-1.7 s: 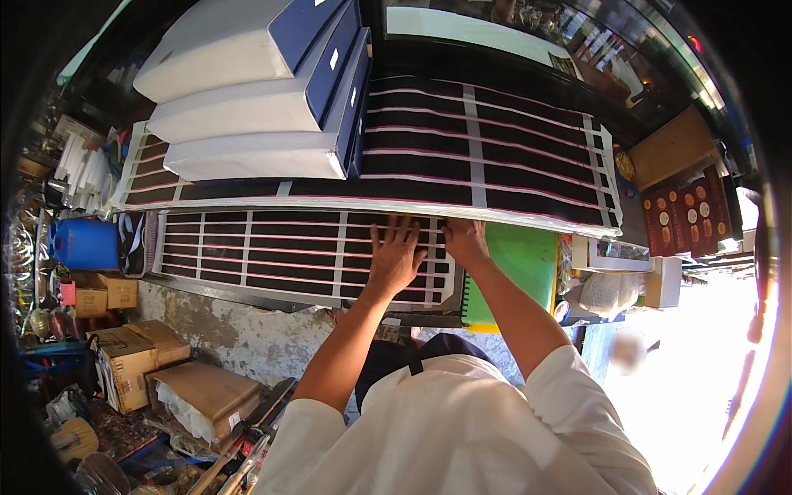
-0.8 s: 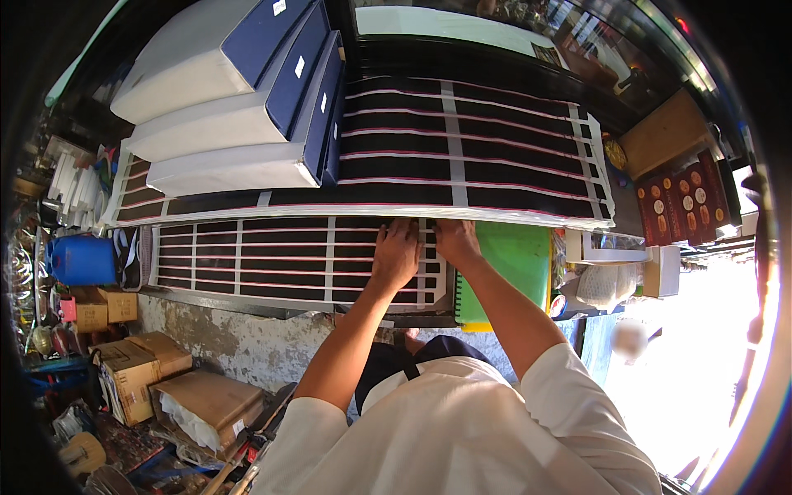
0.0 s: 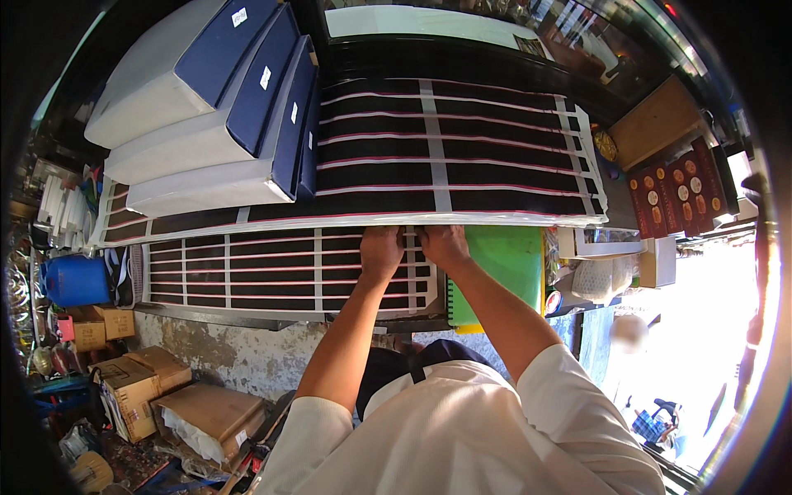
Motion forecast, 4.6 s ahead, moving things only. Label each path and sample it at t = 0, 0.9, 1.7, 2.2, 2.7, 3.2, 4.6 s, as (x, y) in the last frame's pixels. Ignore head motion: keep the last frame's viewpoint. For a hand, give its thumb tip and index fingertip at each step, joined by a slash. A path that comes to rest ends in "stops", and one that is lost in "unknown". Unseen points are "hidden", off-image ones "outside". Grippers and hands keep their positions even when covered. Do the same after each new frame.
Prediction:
black sheet with pink and white stripes: (275, 270) (275, 268) (298, 267) (297, 269) (299, 268) (288, 263) (273, 273)
left hand: (397, 231)/(398, 223) (399, 235)/(401, 220) (397, 229)/(399, 212) (395, 227)/(399, 210) (392, 229)/(395, 212) (336, 279)/(326, 258) (327, 307)/(312, 291)
right hand: (418, 230)/(422, 217) (443, 269)/(442, 252) (460, 340)/(468, 323) (462, 338)/(471, 320) (461, 338)/(471, 320) (443, 304)/(447, 282) (430, 225)/(435, 221)

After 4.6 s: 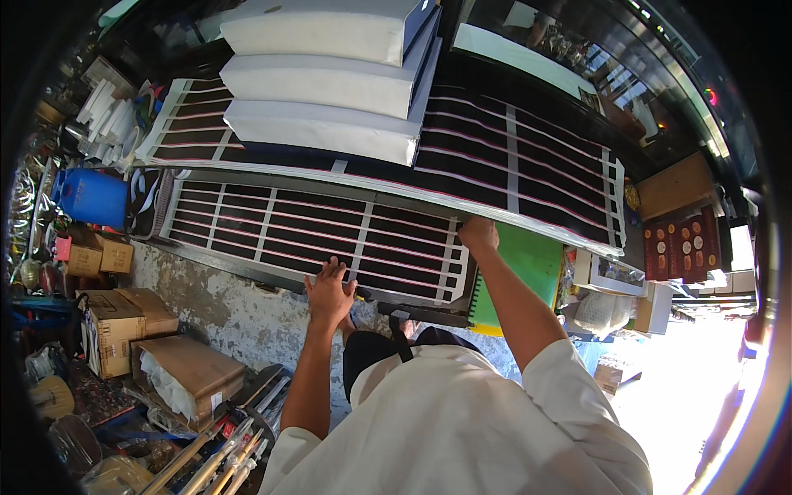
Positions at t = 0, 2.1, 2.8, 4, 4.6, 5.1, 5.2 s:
left hand: (353, 283)/(342, 265) (362, 287)/(348, 265) (410, 307)/(410, 277) (436, 301)/(437, 296) (428, 310)/(424, 287) (362, 328)/(383, 323) (336, 307)/(353, 301)
right hand: (465, 231)/(469, 229) (442, 294)/(459, 288) (442, 286)/(462, 276) (447, 283)/(459, 276) (453, 289)/(469, 270) (424, 299)/(428, 288) (422, 289)/(428, 271)

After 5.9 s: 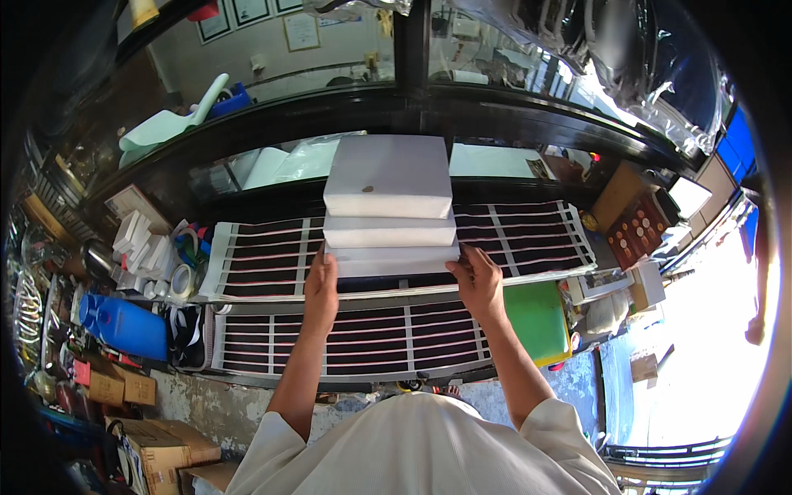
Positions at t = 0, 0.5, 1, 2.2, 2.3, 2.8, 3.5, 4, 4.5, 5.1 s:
pair of white and navy binders with a stain: (389, 189) (388, 191) (376, 183) (562, 351) (564, 348) (559, 317) stops
pair of white and navy binders: (390, 264) (389, 265) (380, 262) (528, 405) (537, 400) (529, 349) (532, 343) (521, 334) stops
left hand: (323, 254)/(329, 242) (310, 215)/(332, 220) (304, 236)/(320, 227) (470, 366)/(466, 346) (481, 363)/(476, 343) (507, 331)/(493, 320) (518, 341)/(500, 332) (399, 382)/(399, 380) (248, 384)/(249, 383) (216, 357)/(218, 361)
right hand: (451, 263)/(457, 246) (461, 213)/(436, 219) (448, 208)/(432, 210) (580, 380)/(569, 357) (581, 373)/(570, 353) (579, 330)/(567, 325) (582, 350)/(568, 350) (562, 360)/(543, 366) (496, 373)/(495, 370) (497, 351)/(500, 351)

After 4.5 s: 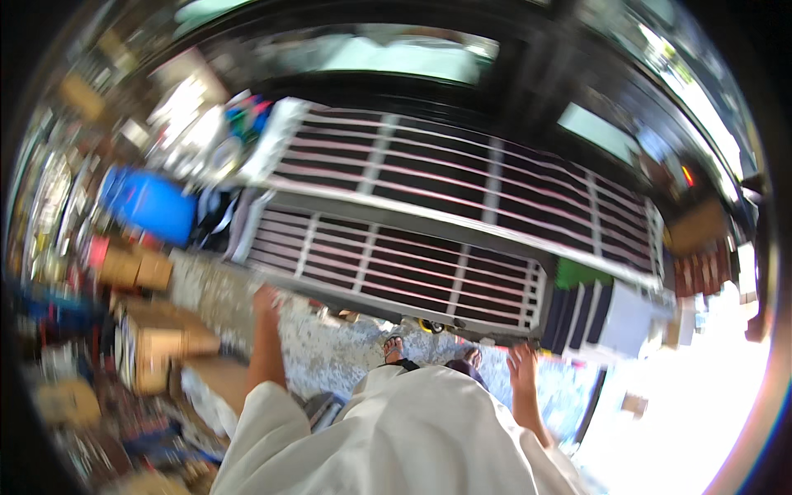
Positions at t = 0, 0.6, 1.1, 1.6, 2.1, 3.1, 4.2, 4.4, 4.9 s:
black sheet with pink and white stripes: (402, 269) (403, 271) (402, 270) (404, 280) (398, 308) (428, 257) (506, 184) (513, 183) (498, 181)
left hand: (268, 282)/(270, 281) (242, 248)/(242, 252) (242, 259)/(246, 261) (246, 249)/(246, 251) (204, 246)/(207, 242) (165, 159)/(139, 153) (247, 163)/(218, 160) (262, 139)/(231, 125) (342, 146)/(331, 121)
right hand: (524, 345)/(523, 342) (530, 323)/(532, 324) (533, 317)/(533, 320) (538, 319)/(539, 316) (573, 325)/(576, 316) (715, 280)/(717, 267) (653, 267)/(674, 254) (642, 242)/(660, 224) (600, 217)/(613, 199)

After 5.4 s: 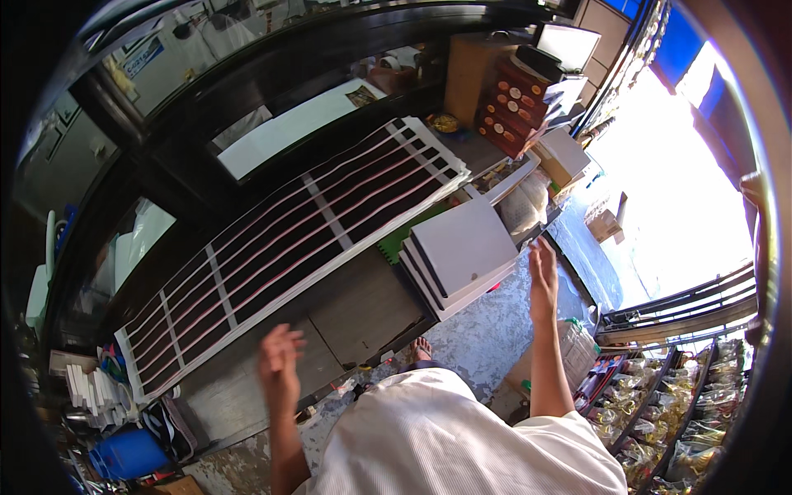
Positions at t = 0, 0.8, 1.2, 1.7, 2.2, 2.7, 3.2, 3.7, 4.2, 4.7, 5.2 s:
pair of white and navy binders with a stain: (462, 247) (455, 267) (457, 294) (464, 284) (295, 222) (279, 217) stops
pair of white and navy binders: (439, 295) (439, 295) (439, 295) (439, 295) (439, 295) (439, 295) (449, 269) (452, 281) (452, 307) (297, 386) (135, 346)
left hand: (280, 346)/(281, 331) (410, 270)/(416, 275) (435, 301)/(431, 304) (432, 314)/(398, 297) (239, 244)/(251, 247) (161, 285)/(165, 282) (405, 287)/(390, 296) (424, 283)/(419, 289) (421, 313)/(407, 320) (256, 418)/(259, 395) (108, 350)/(132, 338)
right hand: (532, 249)/(534, 237) (499, 283)/(494, 287) (511, 292)/(503, 287) (541, 288)/(519, 250) (360, 201)/(374, 195) (430, 154)/(418, 142) (495, 267)/(492, 269) (503, 291)/(495, 287) (510, 304)/(490, 296) (385, 358)/(383, 322) (158, 309)/(176, 298)

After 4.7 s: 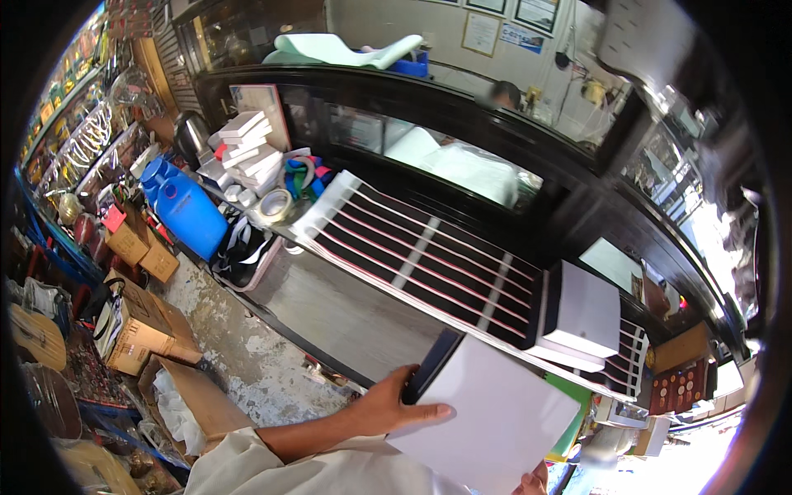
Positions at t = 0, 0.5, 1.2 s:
pair of white and navy binders: (485, 415) (395, 222) (354, 201)
left hand: (452, 409)/(418, 374) (361, 184)/(375, 203) (307, 208)/(300, 176)
right hand: (540, 452)/(544, 429) (465, 247)/(462, 250) (442, 249)/(469, 227)

